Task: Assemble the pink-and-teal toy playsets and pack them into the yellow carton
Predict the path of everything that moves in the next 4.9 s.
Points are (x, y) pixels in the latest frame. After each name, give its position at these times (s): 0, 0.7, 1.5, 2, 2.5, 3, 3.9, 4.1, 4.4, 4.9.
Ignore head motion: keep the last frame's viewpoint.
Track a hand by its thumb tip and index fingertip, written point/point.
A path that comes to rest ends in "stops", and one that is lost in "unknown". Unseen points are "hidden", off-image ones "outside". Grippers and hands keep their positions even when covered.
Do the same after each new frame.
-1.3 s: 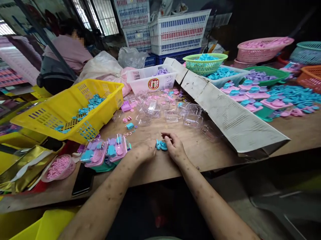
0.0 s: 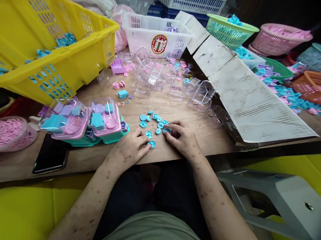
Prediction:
small teal toy insert: hidden hidden hidden hidden (172, 138) (169, 142) (167, 143) (162, 143) (153, 144) hidden
left hand: (151, 145)/(149, 145) (164, 139)/(167, 132) (148, 133)/(148, 134) (151, 132)/(150, 133) (150, 134)/(150, 137) (148, 135)/(150, 133) (151, 131)/(148, 135) (150, 132)/(151, 131) (146, 143)/(149, 140) (149, 147)/(148, 126)
right hand: (166, 132)/(163, 126) (165, 130)/(163, 127) (160, 121)/(155, 116) (169, 126)/(169, 119) (169, 144)/(167, 134) (166, 146)/(164, 141) (162, 146)/(161, 142) (159, 147)/(156, 139) (152, 146)/(151, 142) (150, 147)/(148, 143)

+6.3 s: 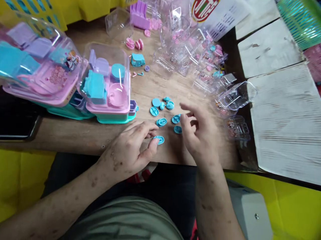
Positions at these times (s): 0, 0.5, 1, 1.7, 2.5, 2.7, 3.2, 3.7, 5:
small teal toy insert: (170, 105) (174, 105) (184, 107) (180, 127) (178, 128) (178, 126) stops
left hand: (155, 140)/(160, 132) (148, 140)/(154, 137) (149, 141)/(154, 138) (154, 143)/(156, 141) (159, 106)/(161, 103) (165, 101)/(169, 99) (166, 97)/(174, 95) (176, 105)/(179, 106) (168, 89)/(180, 86)
right hand: (178, 115)/(174, 107) (169, 109)/(172, 98) (182, 109)/(186, 101) (181, 129)/(181, 127) (180, 136)/(180, 126) (207, 123)/(201, 114) (172, 112)/(171, 105) (174, 112)/(183, 79) (183, 100)/(175, 87)

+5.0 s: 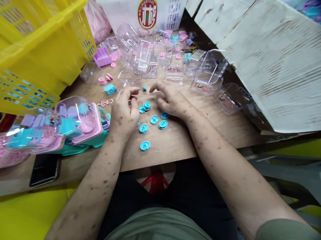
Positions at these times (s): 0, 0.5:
left hand: (133, 100)/(143, 92) (143, 108)/(150, 107)
right hand: (160, 99)/(147, 93) (153, 93)/(139, 89)

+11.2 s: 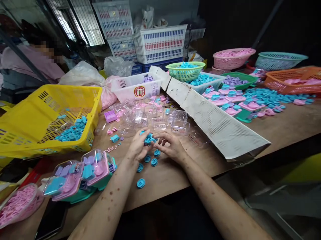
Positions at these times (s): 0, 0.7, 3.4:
handful of teal toy pieces: (148, 138) (141, 144) hidden
left hand: (154, 129)/(147, 131) (141, 136)/(144, 134) (146, 142)/(145, 141)
right hand: (153, 146)/(153, 139) (152, 152)/(150, 148) unknown

